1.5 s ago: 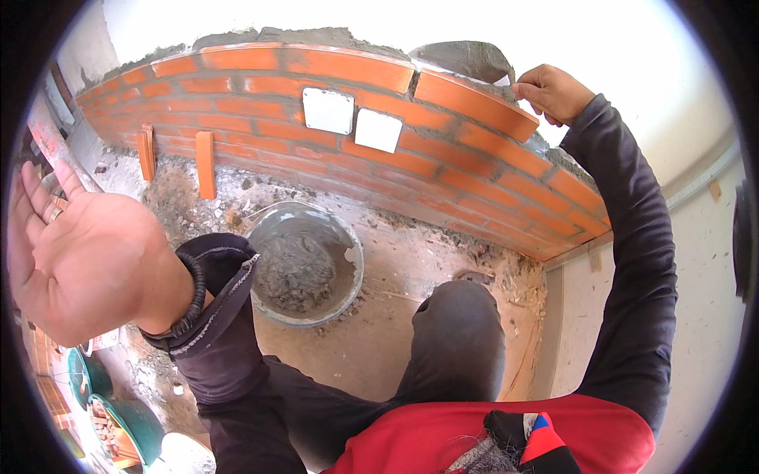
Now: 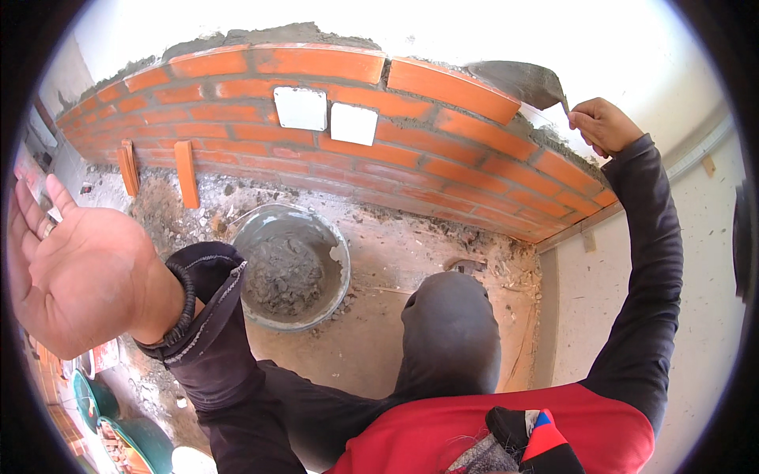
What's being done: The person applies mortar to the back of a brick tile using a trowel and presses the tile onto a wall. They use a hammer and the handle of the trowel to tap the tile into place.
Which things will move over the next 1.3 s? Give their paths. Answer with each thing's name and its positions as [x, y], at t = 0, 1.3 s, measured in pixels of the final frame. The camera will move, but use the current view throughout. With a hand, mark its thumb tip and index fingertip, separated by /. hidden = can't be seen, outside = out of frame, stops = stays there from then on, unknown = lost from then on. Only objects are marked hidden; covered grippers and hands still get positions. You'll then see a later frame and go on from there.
steel trowel with wooden handle: [531, 84] [508, 65]
right hand: [571, 115]/[577, 133] [548, 94]/[559, 111]

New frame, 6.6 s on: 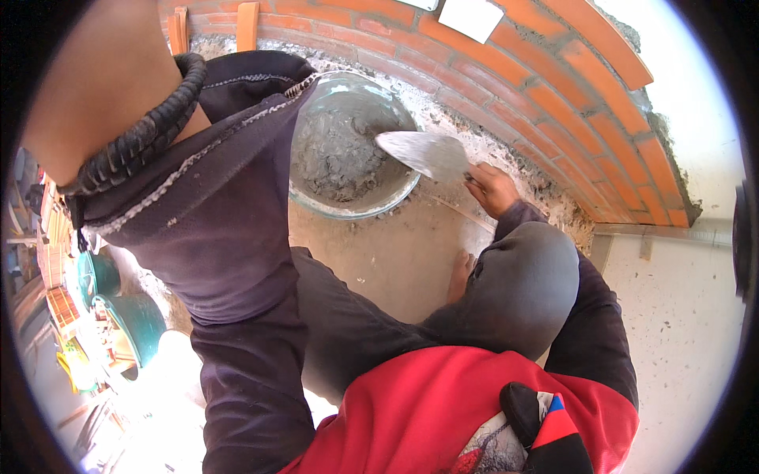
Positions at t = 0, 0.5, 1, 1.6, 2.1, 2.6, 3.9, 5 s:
steel trowel with wooden handle: [434, 156] [458, 168] [401, 133] [501, 163] [551, 145] [555, 165] [567, 162] [576, 96]
right hand: [470, 189]/[468, 174] [507, 183]/[503, 169] [458, 164]/[465, 151] [541, 150]/[546, 137] [576, 106]/[579, 96] [575, 129]/[579, 117] [583, 115]/[590, 106] [568, 142]/[571, 147]

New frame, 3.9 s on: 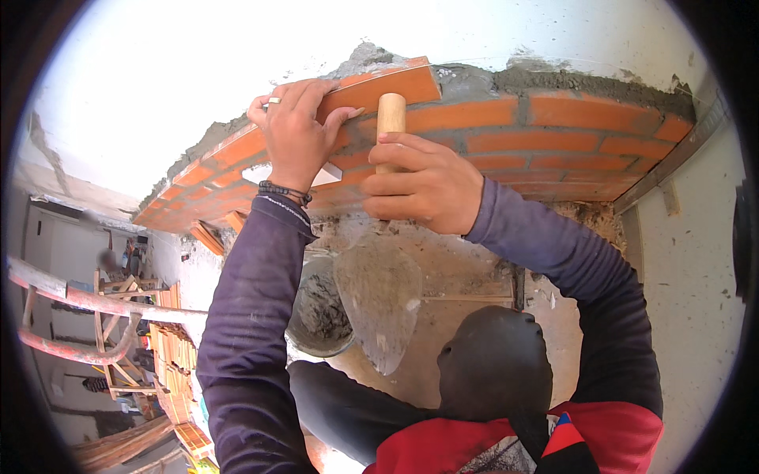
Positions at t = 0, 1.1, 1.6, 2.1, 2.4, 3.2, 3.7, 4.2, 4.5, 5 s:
steel trowel with wooden handle: [379, 284] [438, 142] [516, 132] [361, 145] [408, 130] [396, 153] [401, 220] [449, 266] [376, 259] [305, 269]
left hand: [350, 106]/[333, 87] [316, 301]/[307, 291] [313, 312]/[304, 301] [311, 326]/[302, 312] [306, 326]/[298, 311] [309, 320]/[303, 306] [316, 360]/[307, 340] [300, 416]/[291, 395] [295, 408]/[290, 394] [297, 441]/[292, 430]
right hand: [397, 204]/[380, 203] [460, 199]/[476, 194] [535, 198]/[548, 200] [399, 195]/[415, 185] [450, 188]/[465, 179] [429, 199]/[445, 192] [444, 263]/[450, 252] [480, 269]/[482, 261] [418, 277]/[421, 268] [328, 246]/[321, 243]

